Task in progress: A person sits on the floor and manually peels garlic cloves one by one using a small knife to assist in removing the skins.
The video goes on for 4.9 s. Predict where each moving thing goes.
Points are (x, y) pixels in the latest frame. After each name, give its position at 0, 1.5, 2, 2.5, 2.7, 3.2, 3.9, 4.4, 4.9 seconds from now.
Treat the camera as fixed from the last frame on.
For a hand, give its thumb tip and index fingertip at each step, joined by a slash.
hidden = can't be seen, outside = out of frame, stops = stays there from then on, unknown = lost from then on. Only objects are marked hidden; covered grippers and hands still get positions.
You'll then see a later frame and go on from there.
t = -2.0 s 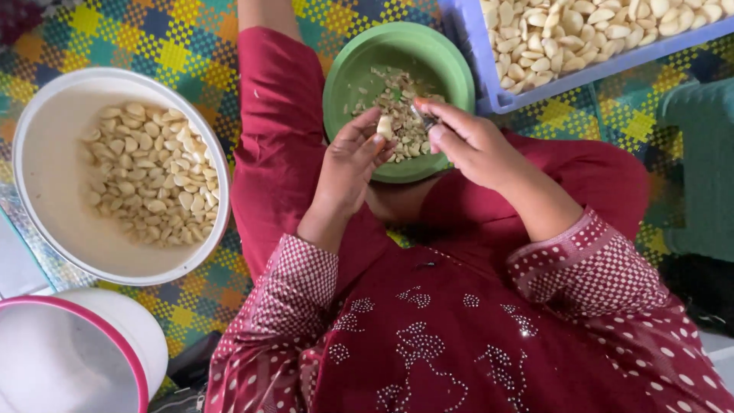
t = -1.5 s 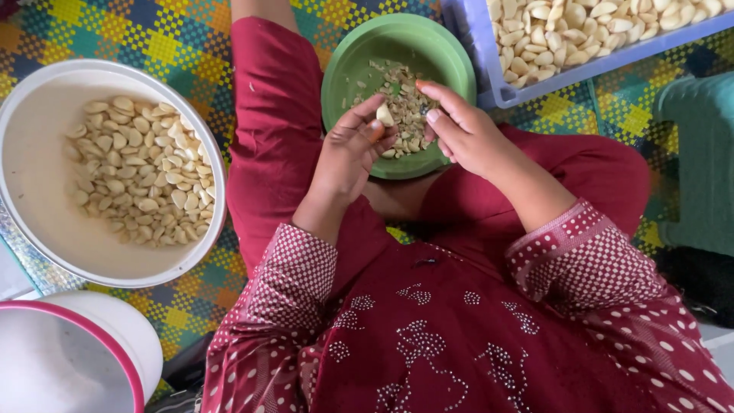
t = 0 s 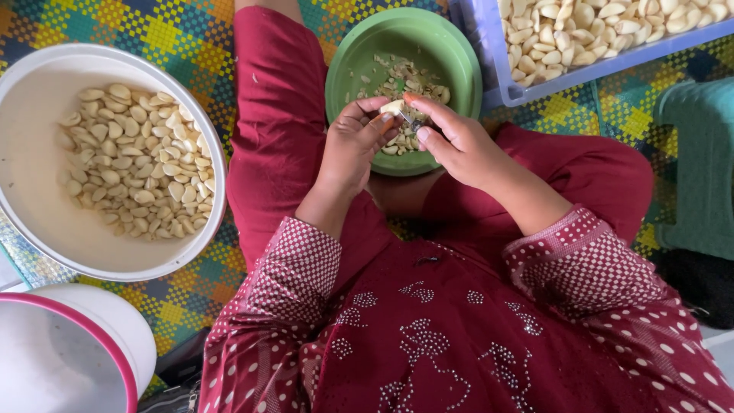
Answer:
small black-handled knife: (415, 122) (439, 92) (474, 77) (487, 64) (489, 66) (489, 65) (493, 68) (496, 63) (474, 81)
garlic clove: hidden hidden hidden hidden hidden hidden hidden (426, 79) (261, 139)
left hand: (388, 117)/(385, 101) (232, 152)/(235, 124) (442, 97)/(436, 98) (434, 95)/(439, 89) (415, 99)/(425, 88) (444, 103)/(437, 98) (424, 90)/(430, 77) (417, 81)/(427, 63) (271, 149)/(259, 124)
right hand: (422, 130)/(407, 98) (443, 102)/(444, 89) (480, 82)/(476, 47) (490, 73)/(482, 42) (495, 72)/(484, 44) (493, 71)/(482, 44) (496, 74)/(482, 52) (496, 67)/(480, 50) (478, 87)/(462, 66)

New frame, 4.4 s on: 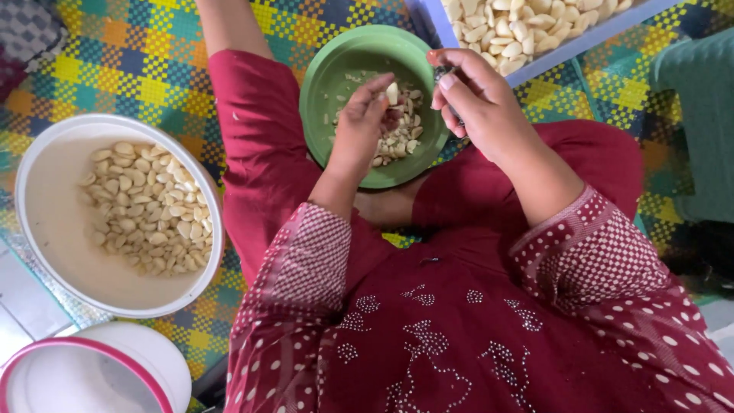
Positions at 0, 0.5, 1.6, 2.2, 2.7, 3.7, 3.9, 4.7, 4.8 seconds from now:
small black-handled knife: (443, 75) (426, 95) (441, 80) (378, 156) (377, 155) (391, 140) (384, 144) (378, 151) (376, 154)
garlic clove: (392, 93) (236, 180) hidden hidden hidden hidden hidden hidden hidden
left hand: (384, 97)/(392, 78) (247, 188)/(233, 166) (404, 125)/(410, 108) (370, 149)/(358, 132) (366, 150)/(356, 134) (349, 140)/(350, 123) stops
right hand: (442, 79)/(426, 64) (429, 100)/(412, 82) (442, 84)/(425, 67) (381, 163)/(366, 138) (383, 161)/(366, 136) (396, 142)/(378, 120) (392, 147)/(371, 128) (383, 154)/(365, 131) (385, 158)/(364, 133)

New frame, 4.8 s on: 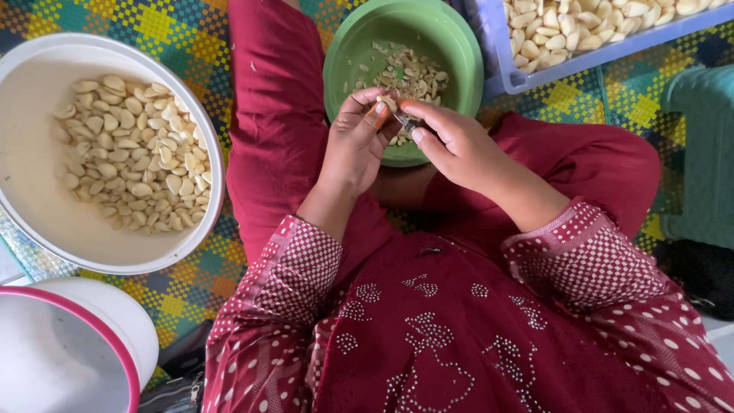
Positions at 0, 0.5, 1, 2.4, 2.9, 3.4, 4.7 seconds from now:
small black-handled knife: (409, 124) (410, 124) (413, 124) (421, 119) (419, 118) (417, 118) (434, 98)
garlic clove: (387, 102) (387, 101) (392, 109) (399, 112) (393, 102) stops
left hand: (382, 104)/(380, 91) (380, 104)/(382, 90) (384, 112)/(389, 96) (393, 122)/(399, 94) (388, 110)/(394, 91) (386, 107)/(392, 89) (379, 104)/(384, 93)
right hand: (417, 129)/(400, 100) (414, 132)/(400, 100) (418, 133)/(402, 106) (427, 128)/(410, 106) (423, 128)/(409, 98) (422, 128)/(406, 99) (440, 107)/(424, 84)

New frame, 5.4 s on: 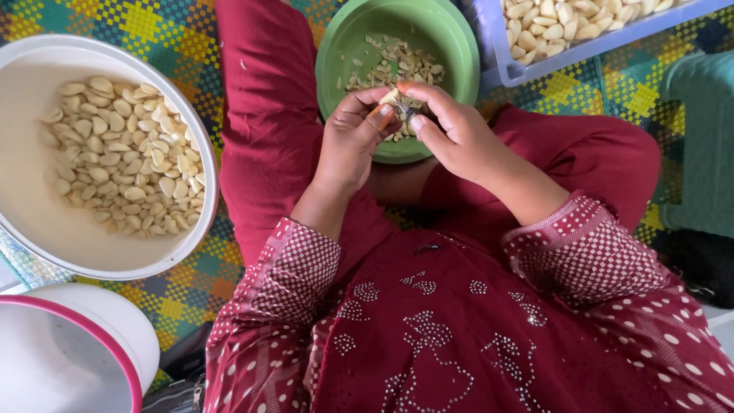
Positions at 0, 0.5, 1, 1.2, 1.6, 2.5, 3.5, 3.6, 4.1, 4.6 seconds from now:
small black-handled knife: (409, 112) (424, 95) (411, 115) (425, 91) (425, 94) (441, 81) (469, 57) (468, 56) (470, 63) (415, 120)
garlic clove: hidden hidden hidden hidden hidden hidden hidden hidden (414, 68) (393, 94)
left hand: (389, 108)/(387, 92) (374, 102)/(384, 90) (391, 109)/(398, 95) (382, 102)/(393, 104) (390, 110)/(394, 101) (137, 183)/(130, 140) (405, 100)/(422, 87) (404, 94)/(415, 84) (408, 76)/(414, 62) (386, 108)/(389, 89)
right hand: (418, 121)/(403, 92) (429, 104)/(415, 88) (418, 122)/(397, 89) (431, 100)/(412, 72) (430, 104)/(411, 74) (448, 91)/(432, 60) (478, 67)/(459, 36) (477, 68)/(459, 37) (475, 74)/(458, 48) (425, 121)/(412, 81)

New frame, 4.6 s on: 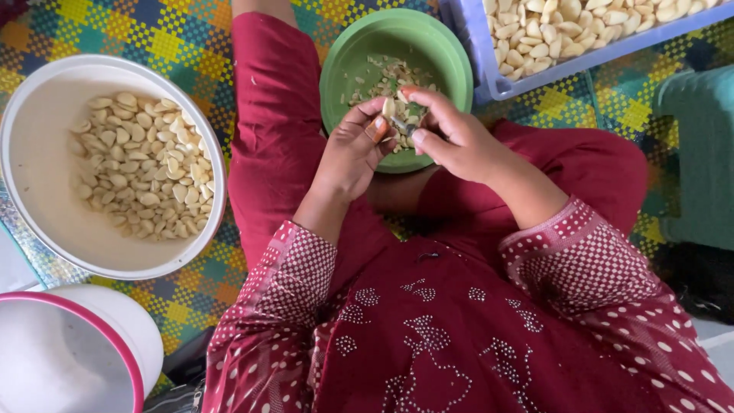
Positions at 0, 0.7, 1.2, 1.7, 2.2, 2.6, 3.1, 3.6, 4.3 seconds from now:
small black-handled knife: (408, 131) (418, 114) (422, 115) (432, 139) (429, 139) (478, 106) (494, 96) (496, 89) (488, 95)
garlic clove: (390, 108) (390, 111) (395, 112) (401, 116) (394, 111) (242, 147) hidden hidden hidden
left hand: (383, 121)/(387, 103) (395, 124)/(382, 96) (397, 123)/(391, 100) (378, 113)/(387, 103) (395, 119)/(397, 99) (250, 151)/(239, 122) (404, 121)/(417, 110) (427, 98)/(430, 92) (170, 184)/(164, 156)
right hand: (418, 131)/(405, 94) (426, 121)/(414, 101) (427, 120)/(413, 98) (423, 124)/(404, 104) (417, 125)/(398, 107) (470, 81)/(454, 57) (492, 69)/(479, 49) (493, 61)/(481, 46) (484, 66)/(468, 47)

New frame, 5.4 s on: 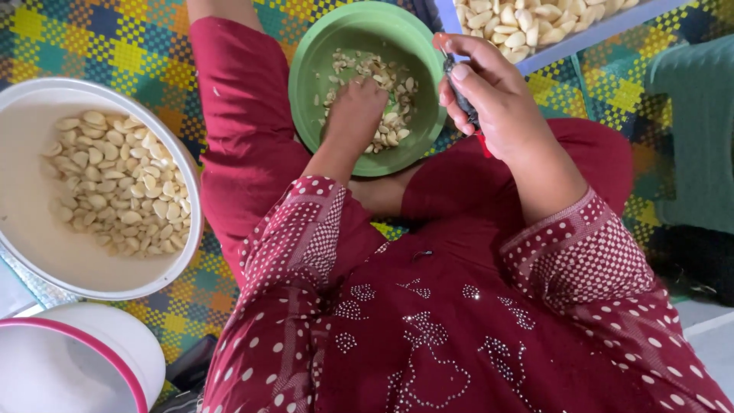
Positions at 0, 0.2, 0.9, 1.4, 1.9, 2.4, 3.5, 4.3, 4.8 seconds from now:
small black-handled knife: (460, 91) (452, 95) (399, 105) (397, 109) (403, 100) (428, 85) (434, 75) (378, 140) (385, 132)
garlic clove: hidden hidden (361, 107) (357, 100) (161, 176) hidden hidden hidden hidden
left hand: (363, 104)/(373, 101) (370, 102)/(382, 82) (355, 116)/(356, 84) (342, 109)/(351, 102) (147, 196)/(134, 169) (367, 149)/(384, 143) (378, 62)/(384, 51) (369, 133)/(358, 112) (349, 124)/(356, 113)
right hand: (455, 70)/(439, 45) (443, 73)/(426, 48) (404, 117)/(387, 86) (404, 116)/(386, 96) (407, 110)/(390, 84) (430, 94)/(414, 65) (436, 81)/(421, 55) (383, 144)/(366, 108) (395, 138)/(376, 108)

